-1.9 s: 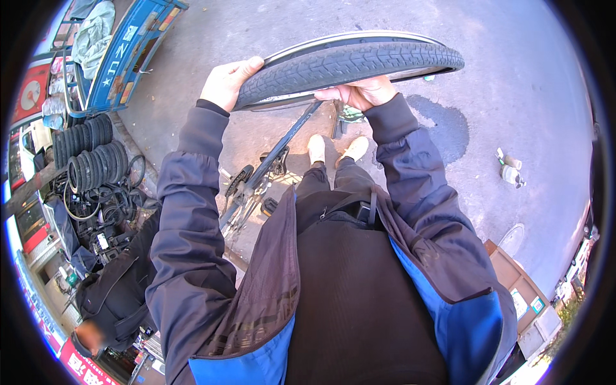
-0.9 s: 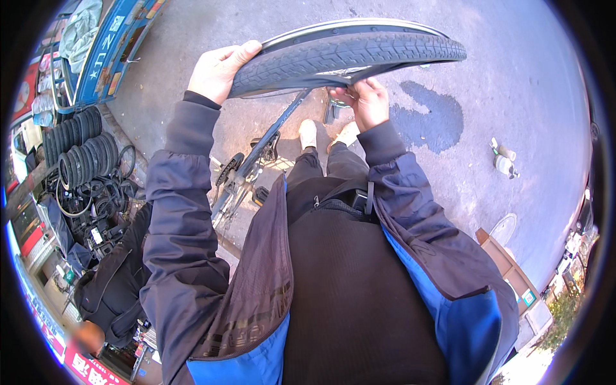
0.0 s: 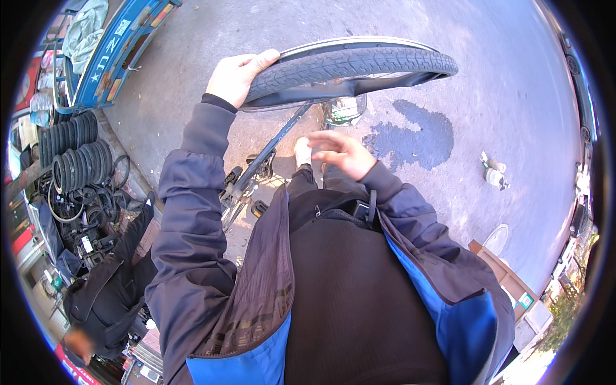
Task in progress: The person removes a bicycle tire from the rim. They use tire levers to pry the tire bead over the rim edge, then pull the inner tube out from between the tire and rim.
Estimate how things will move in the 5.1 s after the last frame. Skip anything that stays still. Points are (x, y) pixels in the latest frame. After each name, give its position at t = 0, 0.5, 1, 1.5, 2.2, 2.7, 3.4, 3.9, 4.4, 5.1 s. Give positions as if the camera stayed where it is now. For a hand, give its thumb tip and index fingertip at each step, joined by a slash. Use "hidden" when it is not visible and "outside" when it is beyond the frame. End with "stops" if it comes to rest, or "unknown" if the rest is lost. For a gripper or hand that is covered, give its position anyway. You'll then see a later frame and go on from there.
bicycle wheel with black tire: (346, 65) (350, 70) (347, 72) (336, 67) (345, 73) (364, 78) (343, 90) (289, 84) (282, 81) (287, 86)
black rubber inner tube: (346, 90) (351, 108) (358, 146) (371, 108) (351, 114) (383, 127) (356, 145) (337, 136) (330, 95) (327, 152)
left hand: (273, 52)/(271, 68) (272, 53)/(269, 67) (274, 53)/(270, 65) (221, 52)/(233, 52) (231, 71)/(240, 71) (263, 61)/(267, 66) (246, 93)/(246, 104) (211, 100)/(216, 114) (241, 70)/(251, 74) (261, 48)/(270, 41)
right hand: (319, 157)/(310, 140) (256, 118)/(267, 115) (321, 148)/(330, 148) (391, 127)/(392, 128) (249, 112)/(263, 103) (295, 104)/(307, 109) (260, 179)/(278, 174) (255, 174)/(270, 171) (243, 127)/(254, 116) (334, 156)/(340, 156)

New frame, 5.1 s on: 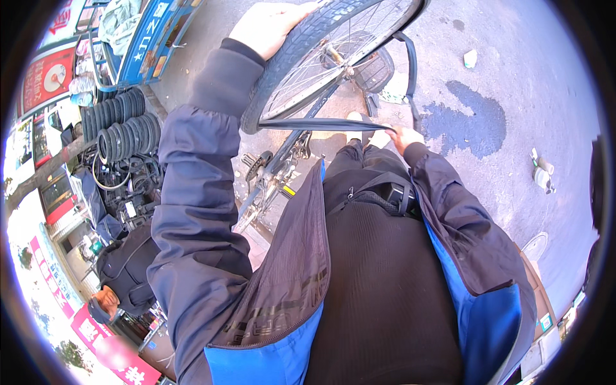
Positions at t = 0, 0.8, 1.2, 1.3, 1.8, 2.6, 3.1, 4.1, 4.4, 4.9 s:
bicycle wheel with black tire: (327, 53) (324, 49) (310, 63) (311, 60) (316, 58) (320, 54) (320, 55) (330, 48) (323, 49) (309, 45)
black rubber inner tube: (375, 126) (355, 152) (315, 94) (330, 80) (368, 100) (445, 96) (426, 74) (437, 125) (416, 105) (323, 100)
left hand: (297, 16)/(306, 10) (232, 96)/(243, 92) (270, 53)/(275, 38) (255, 58)/(266, 48) (258, 75)/(268, 79) (252, 73)/(262, 77) (256, 74)/(262, 76) (223, 77)/(239, 80) (214, 88)/(229, 91) (220, 104)/(225, 108)
right hand: (382, 130)/(389, 132) (359, 166)/(355, 139) (308, 114)/(314, 103) (333, 92)/(332, 82) (374, 110)/(377, 108) (511, 79)/(515, 90) (495, 30)/(491, 33) (493, 102)/(479, 94) (454, 89)/(457, 79) (351, 93)/(353, 86)

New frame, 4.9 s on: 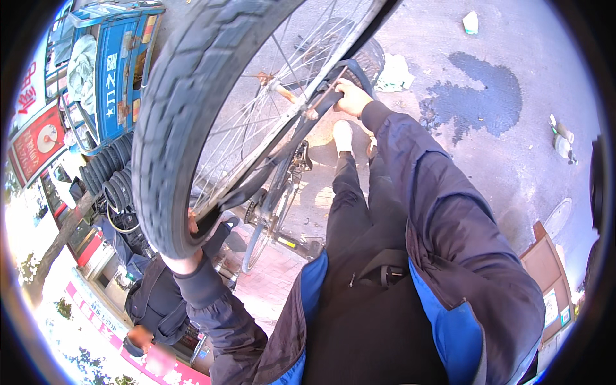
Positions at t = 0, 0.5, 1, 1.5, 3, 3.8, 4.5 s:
bicycle wheel with black tire: (252, 87) (242, 106) (261, 115) (236, 98) (247, 128) (227, 166) (224, 157)
black rubber inner tube: (303, 125) (366, 86) (336, 107) (305, 131) (395, 81) (281, 153) (398, 146)
left hand: (171, 217)/(180, 211) (186, 227)/(189, 223) (179, 235)/(187, 226) (176, 230)/(184, 229) (152, 212)/(167, 182) (189, 182)/(213, 173) (188, 180)/(213, 166)
right hand: (335, 109)/(336, 98) (327, 91)/(330, 84) (326, 93)/(323, 88) (324, 91)/(319, 87) (523, 95)/(514, 89) (276, 166)/(287, 152) (436, 157)/(442, 156)

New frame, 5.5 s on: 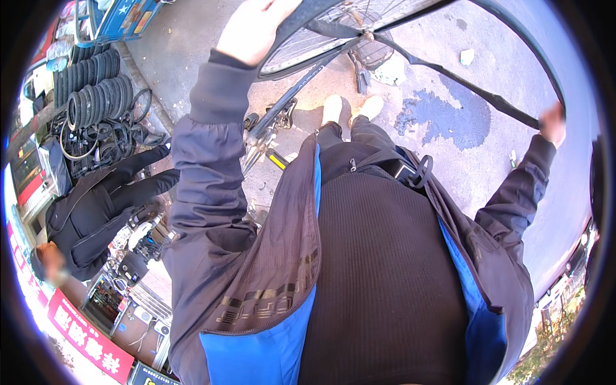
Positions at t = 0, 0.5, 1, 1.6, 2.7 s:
bicycle wheel with black tire: (342, 21) (351, 14) (373, 7) (381, 4) (371, 6)
black rubber inner tube: (491, 98) (423, 68) (424, 55) (399, 43) (392, 16)
right hand: (549, 105)/(554, 97) (473, 79)/(482, 73) (316, 35)/(329, 24) (393, 68)/(395, 73) (393, 29)/(396, 29)

